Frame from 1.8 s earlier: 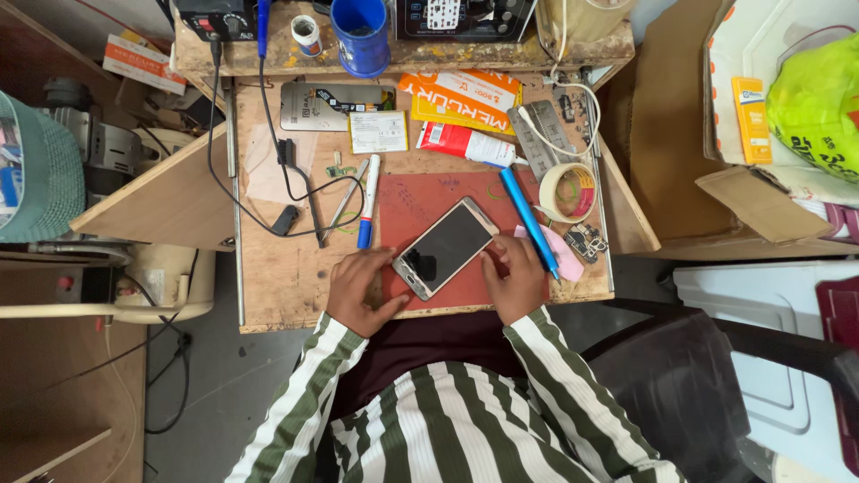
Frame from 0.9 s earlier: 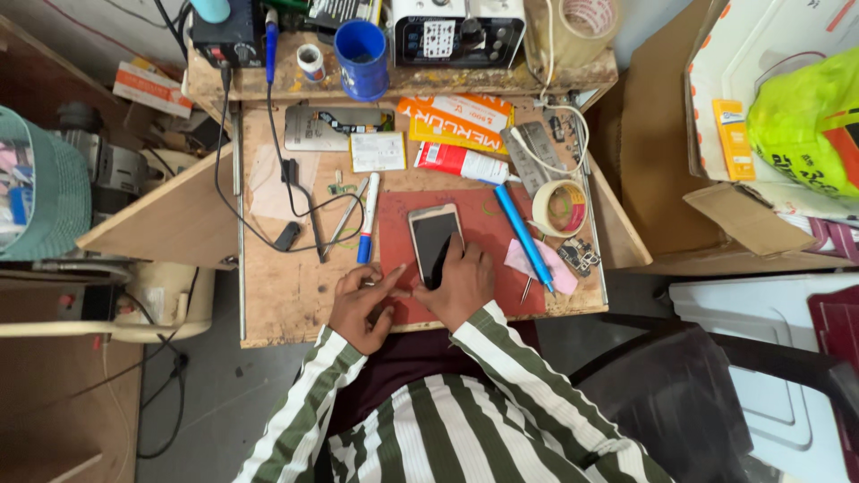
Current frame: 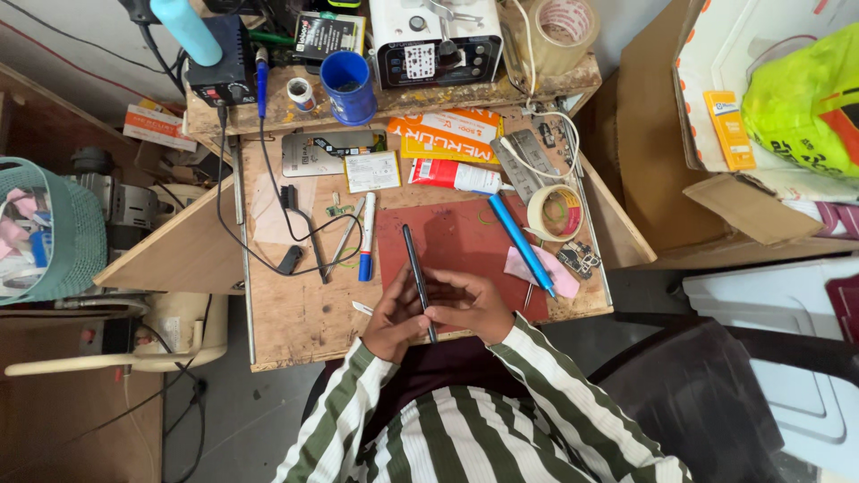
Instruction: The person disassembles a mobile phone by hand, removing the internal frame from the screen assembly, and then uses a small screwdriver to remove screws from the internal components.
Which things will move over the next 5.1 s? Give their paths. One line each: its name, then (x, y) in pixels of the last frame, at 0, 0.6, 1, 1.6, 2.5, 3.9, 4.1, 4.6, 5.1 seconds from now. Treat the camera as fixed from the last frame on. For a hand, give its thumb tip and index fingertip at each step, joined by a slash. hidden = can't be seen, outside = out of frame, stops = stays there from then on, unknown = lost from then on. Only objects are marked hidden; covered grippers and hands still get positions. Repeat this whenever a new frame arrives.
phone screen assembly: (421, 282) (429, 283) (436, 280) (435, 282) (441, 288) (450, 286) (458, 280) (463, 274) (499, 253)
left hand: (426, 323)/(414, 261) (437, 325)/(419, 259) (430, 324)/(419, 260) (430, 324)/(422, 263) (427, 326)/(423, 267) (418, 324)/(421, 269) (415, 321)/(420, 269) (411, 318)/(421, 273) (409, 315)/(426, 270)
right hand: (433, 314)/(423, 273) (439, 301)/(431, 270) (451, 299)/(440, 267) (445, 300)/(445, 253) (447, 260)/(426, 241) (433, 248)/(435, 237) (444, 233)/(442, 220) (468, 230)/(462, 211) (507, 203)/(503, 191)

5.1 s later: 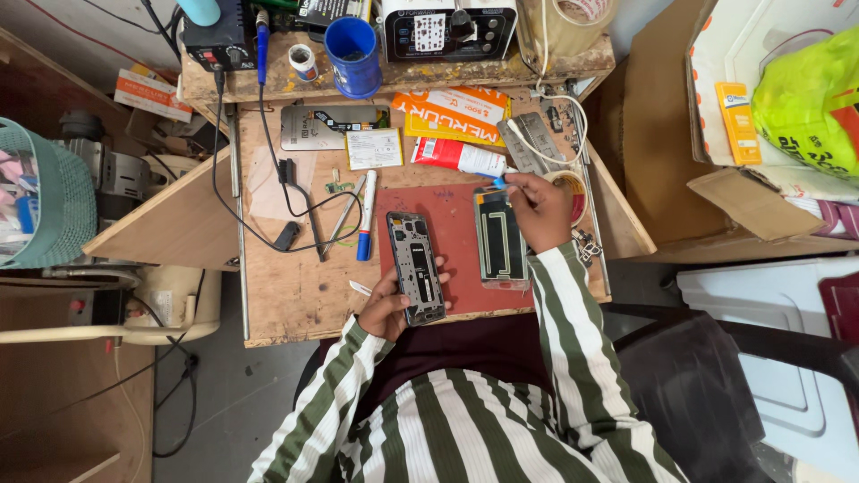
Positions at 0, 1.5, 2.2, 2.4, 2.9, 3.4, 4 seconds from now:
phone body with internal frame: (416, 268) (425, 279) (439, 279) (434, 274) stops
phone screen assembly: (501, 239) (434, 194) stops
blue electric screwdriver: (523, 232) (523, 232) (510, 223) (515, 210) (488, 220) (477, 221) (467, 224)
left hand: (408, 299)/(426, 254) (421, 294)/(421, 260) (432, 303)/(415, 265) (426, 297)/(419, 267) (452, 332)/(425, 277) (457, 335)/(427, 276) (458, 335)/(428, 276)
right hand: (510, 189)/(507, 176) (556, 191)/(551, 181) (503, 233)/(511, 229) (510, 219)/(513, 202) (472, 231)/(484, 212) (461, 233)/(473, 215) (451, 234)/(466, 217)

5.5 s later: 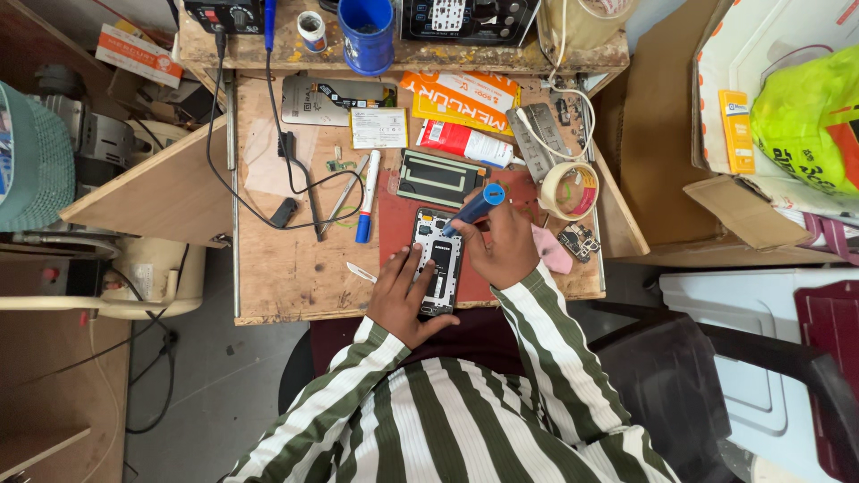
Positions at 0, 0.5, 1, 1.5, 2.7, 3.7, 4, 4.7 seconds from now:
blue electric screwdriver: (474, 211) (488, 205) (498, 213) (493, 216) (510, 201) (497, 196) stops
left hand: (457, 322)/(429, 263) (458, 322)/(430, 261) (426, 274)/(417, 258) (419, 268)/(418, 265) (391, 256)/(386, 251) (406, 265)/(399, 253) (412, 271)/(408, 258) (413, 272)/(408, 259)
right hand: (453, 223)/(469, 201) (467, 216)/(485, 196) (488, 219)/(502, 197) (480, 223)/(492, 202) (491, 210)/(508, 188) (476, 204)/(497, 185) stops

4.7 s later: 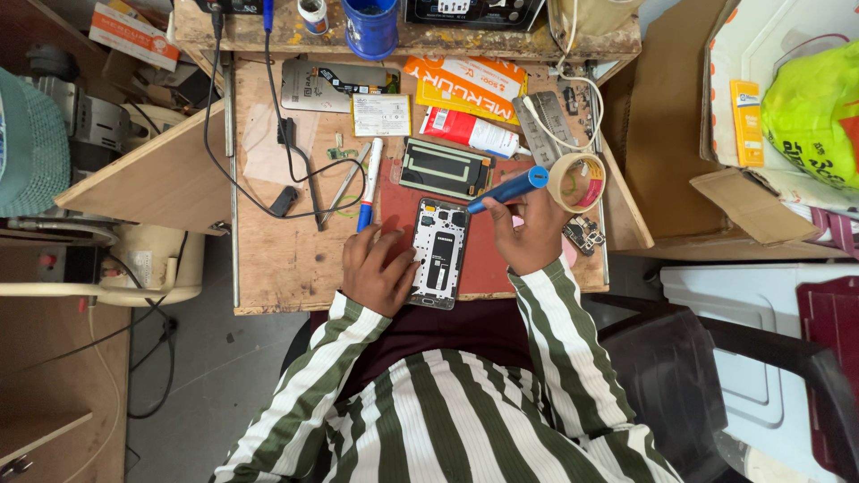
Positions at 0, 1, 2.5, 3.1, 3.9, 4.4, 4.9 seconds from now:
blue electric screwdriver: (509, 189) (505, 191) (502, 191) (499, 190) (499, 190) (508, 189) (545, 181)
left hand: (414, 265)/(409, 252) (413, 266)/(408, 253) (414, 267)/(409, 252) (413, 267)/(408, 253) (413, 267)/(407, 253) (413, 267)/(406, 250) (452, 227)/(447, 213)
right hand: (485, 196)/(507, 179) (482, 196)/(504, 181) (479, 198)/(502, 181) (476, 196)/(498, 180) (478, 198)/(501, 179) (488, 195)/(509, 178) (535, 181)/(555, 166)

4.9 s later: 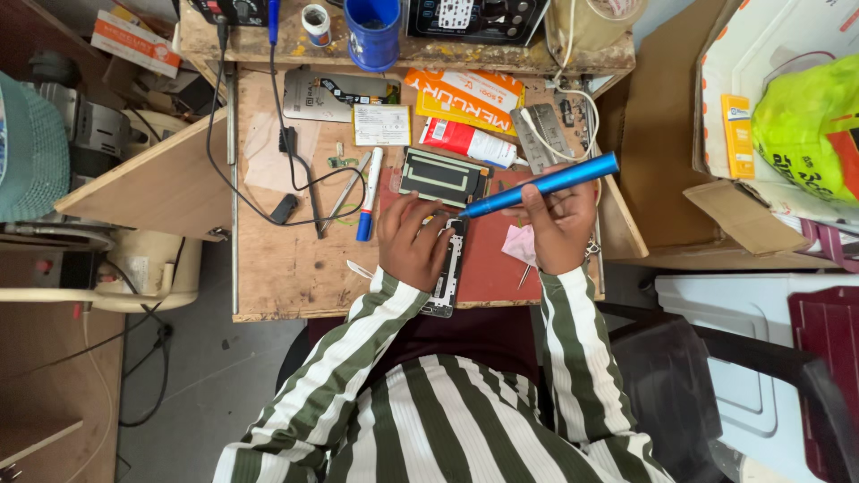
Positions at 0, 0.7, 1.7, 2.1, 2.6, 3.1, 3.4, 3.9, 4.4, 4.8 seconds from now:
blue electric screwdriver: (538, 186) (528, 189) (501, 194) (475, 194) (465, 191) (461, 190) (459, 190) (451, 190) stops
left hand: (448, 231)/(443, 217) (385, 235)/(381, 227) (366, 244)/(366, 231) (415, 292)/(416, 274) stops
right hand: (529, 186)/(548, 172) (507, 193)/(529, 178) (480, 200)/(501, 182) (454, 201)/(474, 184) (444, 199)/(463, 182) (439, 199)/(460, 180) (438, 198)/(459, 181) (430, 202)/(452, 183) stops

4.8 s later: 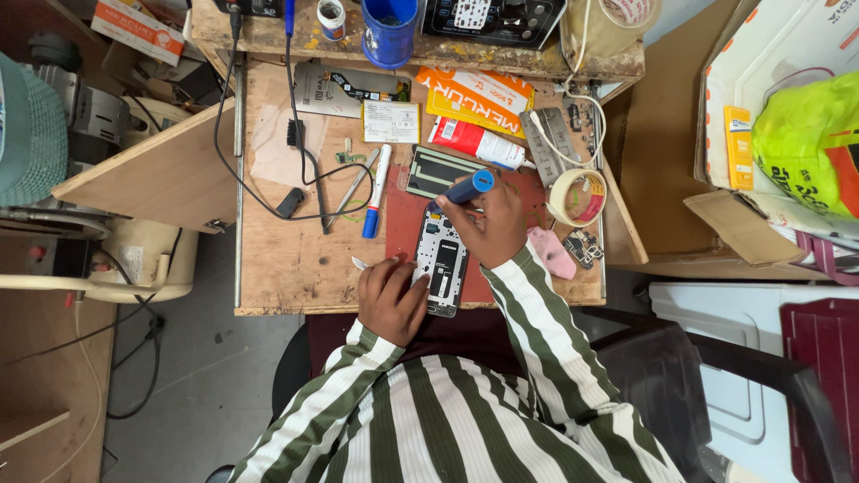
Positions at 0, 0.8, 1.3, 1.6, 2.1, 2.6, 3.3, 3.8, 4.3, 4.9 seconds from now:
blue electric screwdriver: (462, 192) (459, 190) (458, 190) (462, 188) (502, 183) (491, 190) (517, 186) (519, 191) (515, 198) (515, 234)
left hand: (424, 293)/(424, 275) (423, 293)/(424, 274) (422, 293)/(422, 275) (421, 292)/(421, 275) (405, 257)/(398, 242) (405, 241)/(406, 238) (393, 226)/(390, 223) (401, 214)/(401, 212) (394, 218)/(397, 212) (450, 318)/(428, 276)
right hand: (441, 200)/(461, 186) (438, 198)/(459, 184) (437, 199)/(458, 185) (441, 197)/(464, 179) (489, 187)/(503, 172) (481, 195)/(496, 176) (504, 190)/(520, 174) (503, 197)/(523, 178) (497, 207)/(516, 189) (495, 243)/(513, 225)

